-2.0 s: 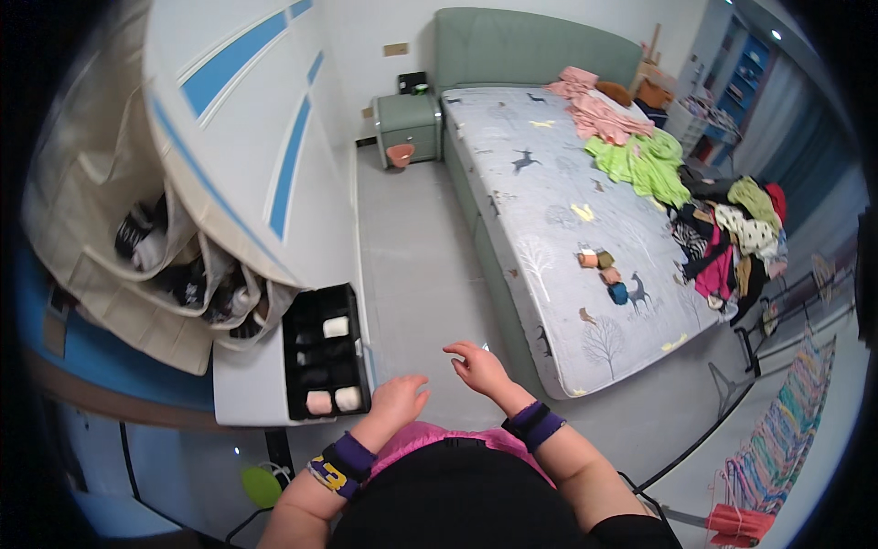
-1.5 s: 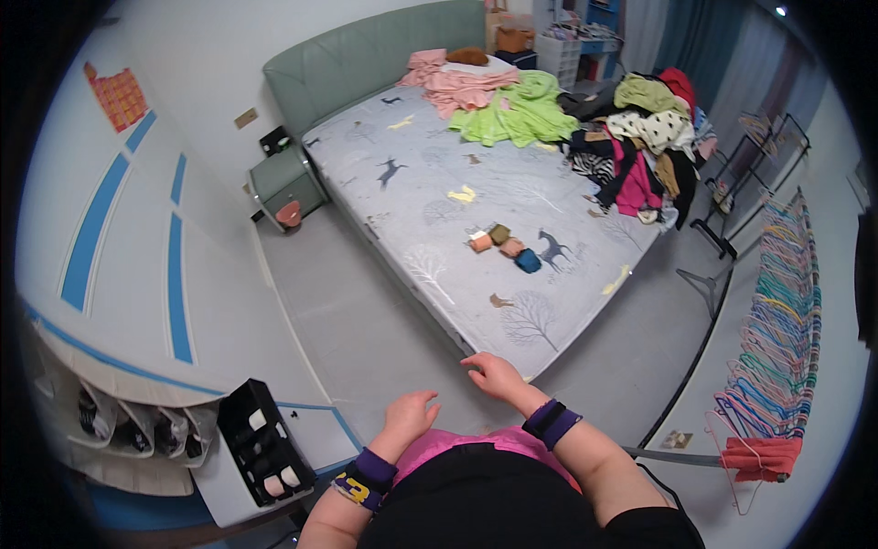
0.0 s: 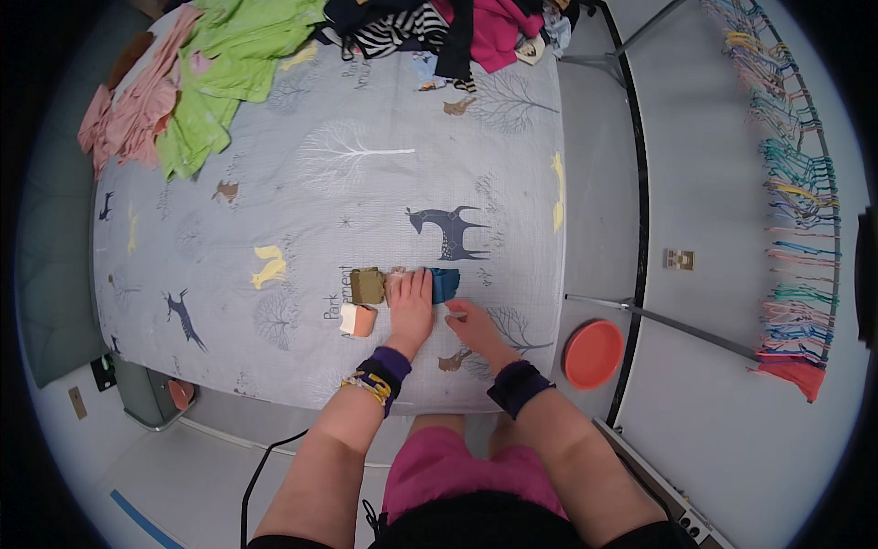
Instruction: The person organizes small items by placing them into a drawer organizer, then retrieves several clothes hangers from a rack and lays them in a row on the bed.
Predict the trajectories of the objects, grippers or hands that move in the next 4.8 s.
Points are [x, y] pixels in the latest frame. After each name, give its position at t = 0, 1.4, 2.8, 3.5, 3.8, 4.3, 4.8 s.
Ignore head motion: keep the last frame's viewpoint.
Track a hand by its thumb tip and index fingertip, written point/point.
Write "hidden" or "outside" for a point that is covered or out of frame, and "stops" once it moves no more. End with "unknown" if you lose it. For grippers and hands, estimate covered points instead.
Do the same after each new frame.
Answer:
teal folded underwear: [444, 284] [464, 391] outside outside outside outside hidden
left hand: [428, 301]/[428, 268] [458, 379]/[449, 377] outside outside outside outside outside
right hand: [448, 316]/[450, 303] [471, 387]/[469, 362] outside outside outside stops

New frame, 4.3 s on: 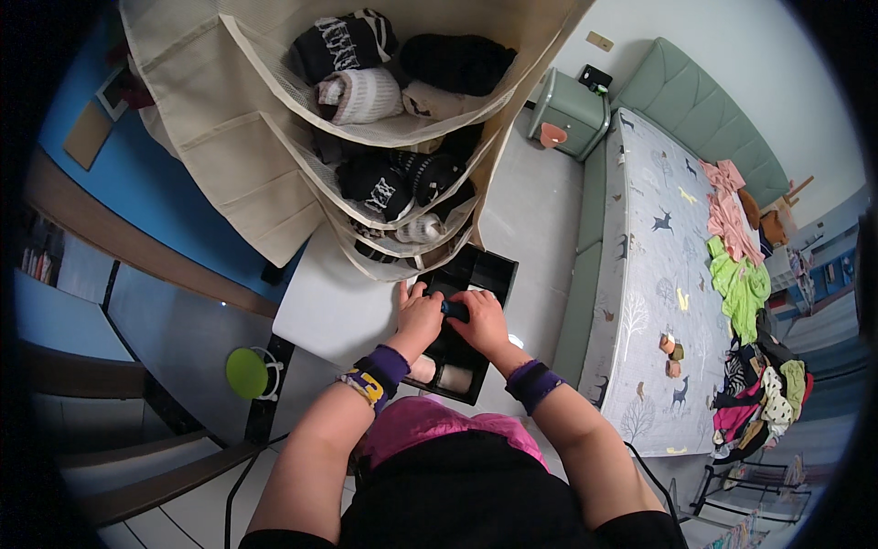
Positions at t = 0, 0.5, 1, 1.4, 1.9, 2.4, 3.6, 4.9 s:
teal folded underwear: [453, 310] hidden hidden hidden [435, 299] stops
orange and white folded underwear: [667, 343] [667, 343] [667, 343] [667, 343] [667, 343] [667, 343] [667, 343] [651, 327]
left hand: [436, 308]/[436, 300] [429, 309]/[426, 309] [423, 313]/[429, 305] [418, 317]/[423, 297] [412, 324]/[416, 301] [468, 346]/[478, 326] [631, 361]/[632, 358] [651, 325]/[650, 319]
right hand: [454, 318]/[455, 294] [447, 310]/[445, 299] [439, 302]/[440, 299] [441, 308]/[441, 303] [437, 313]/[435, 301] [517, 328]/[515, 312] [656, 380]/[660, 374] [642, 331]/[637, 335]

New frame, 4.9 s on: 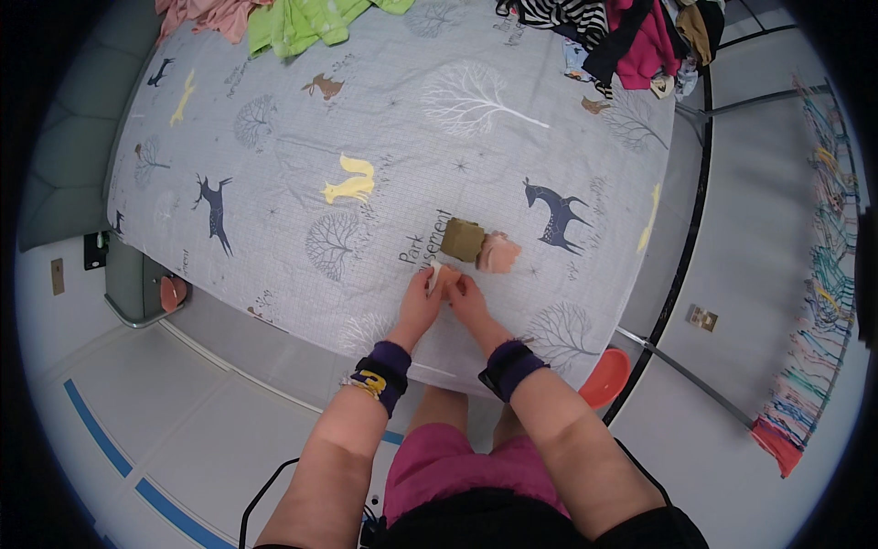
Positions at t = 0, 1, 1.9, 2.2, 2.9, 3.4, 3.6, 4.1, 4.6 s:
orange and white folded underwear: [443, 279] [559, 421] outside outside outside outside stops
left hand: [439, 281]/[429, 265] [538, 408]/[529, 384] [464, 530]/[438, 522] outside outside outside outside stops
right hand: [447, 279]/[452, 273] [543, 402]/[542, 377] [473, 538]/[457, 528] outside outside outside outside outside outside

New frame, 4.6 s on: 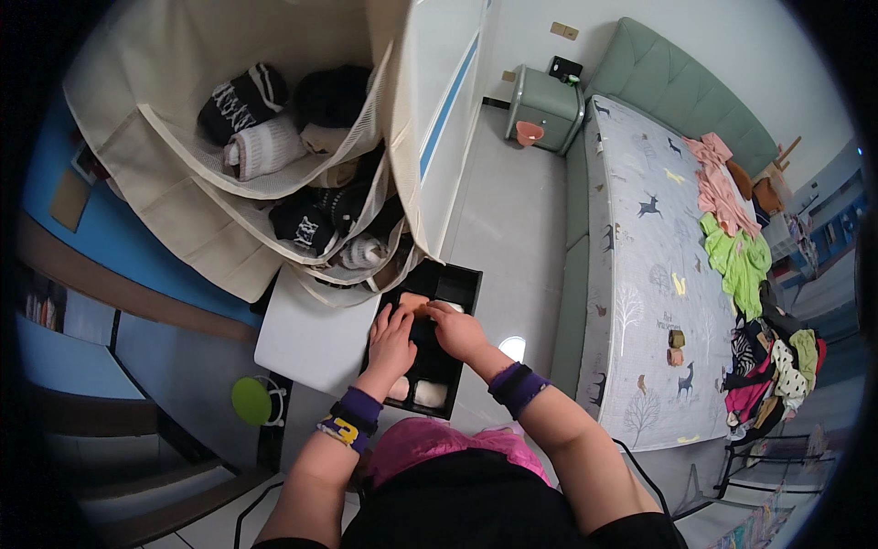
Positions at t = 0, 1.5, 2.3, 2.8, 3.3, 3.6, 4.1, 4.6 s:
dusty pink folded underwear: [675, 357] [675, 357] [675, 357] [672, 338] [662, 342] [667, 352] [671, 374] [647, 386]
left hand: [409, 341]/[410, 313] [642, 370]/[658, 359] [649, 336]/[655, 331] [643, 338]/[645, 329] [649, 344]/[651, 339] [661, 350]/[667, 344] [662, 373]/[676, 367] [628, 387]/[632, 374]
right hand: [441, 322]/[428, 306] [657, 392]/[661, 382] [655, 360]/[658, 360] [663, 340]/[670, 345] [657, 346]/[658, 348] [655, 360]/[654, 359] [663, 380]/[661, 375] [648, 388]/[650, 382]

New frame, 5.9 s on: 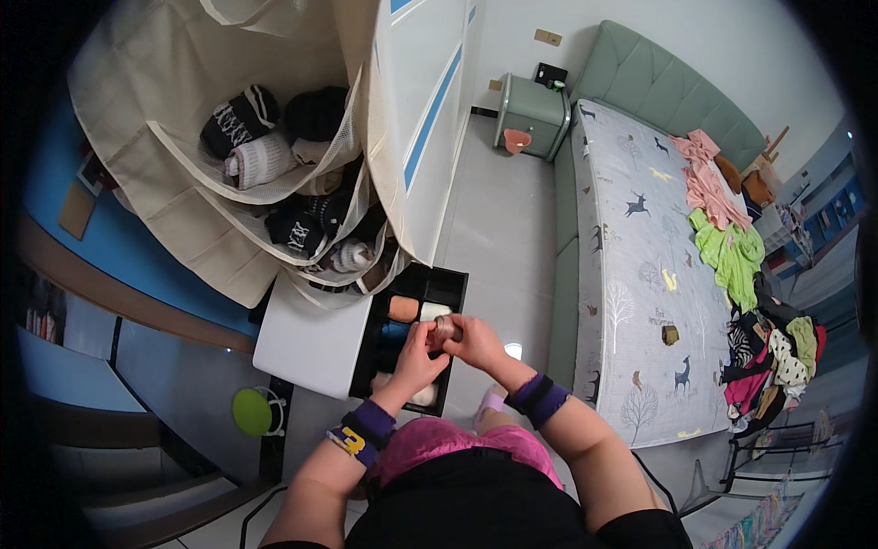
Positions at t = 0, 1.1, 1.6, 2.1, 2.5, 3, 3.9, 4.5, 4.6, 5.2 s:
dusty pink folded underwear: [444, 329] hidden [444, 287] [438, 286] [447, 278] stops
left hand: [447, 351]/[438, 323] [435, 320]/[438, 302] [435, 310]/[440, 293] [427, 316]/[434, 300] [444, 340]/[452, 326] [498, 378]/[508, 367] [618, 382]/[622, 378] [642, 334]/[643, 332] [641, 325]/[643, 324] [651, 320]/[649, 317]
right hand: [447, 340]/[446, 320] [442, 307]/[443, 308] [453, 304]/[452, 302] [452, 308]/[444, 299] [481, 324]/[475, 312] [516, 358]/[514, 346] [637, 385]/[637, 377] [647, 363]/[647, 360] [647, 351]/[646, 351] [650, 329]/[650, 338]

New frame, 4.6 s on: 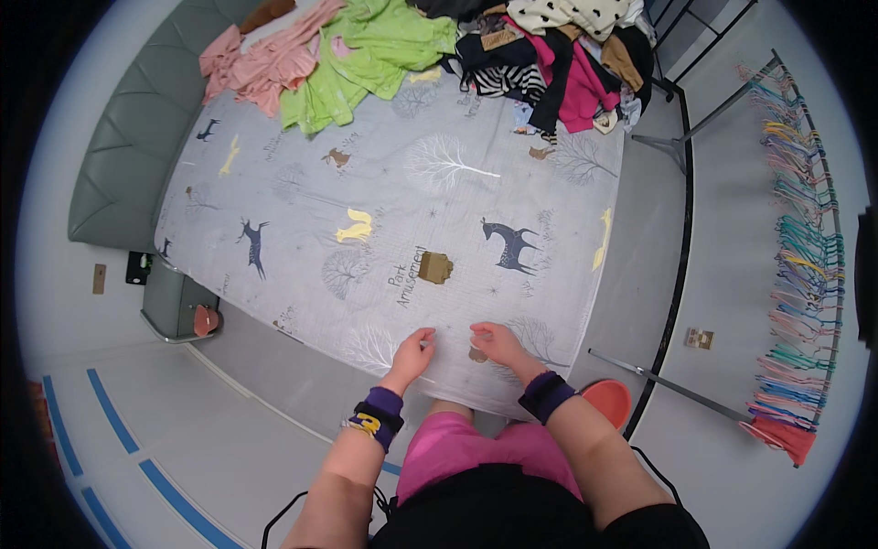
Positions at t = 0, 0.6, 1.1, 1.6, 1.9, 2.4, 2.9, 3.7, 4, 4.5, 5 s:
olive folded underwear: [435, 268] [446, 268] [446, 337] [479, 431] [463, 482] outside outside hidden hidden hidden hidden
left hand: [434, 343]/[434, 328] [437, 275]/[432, 267] [450, 340]/[448, 332] [480, 421]/[466, 411] [461, 464]/[448, 460] [427, 536]/[421, 536] outside outside outside outside outside
right hand: [474, 337]/[474, 326] [448, 279]/[462, 272] [464, 336]/[460, 331] [482, 405]/[475, 403] [467, 460]/[454, 443] outside/[414, 547] outside [376, 547]/[367, 545] [375, 540]/[375, 534] [379, 539]/[373, 532] outside

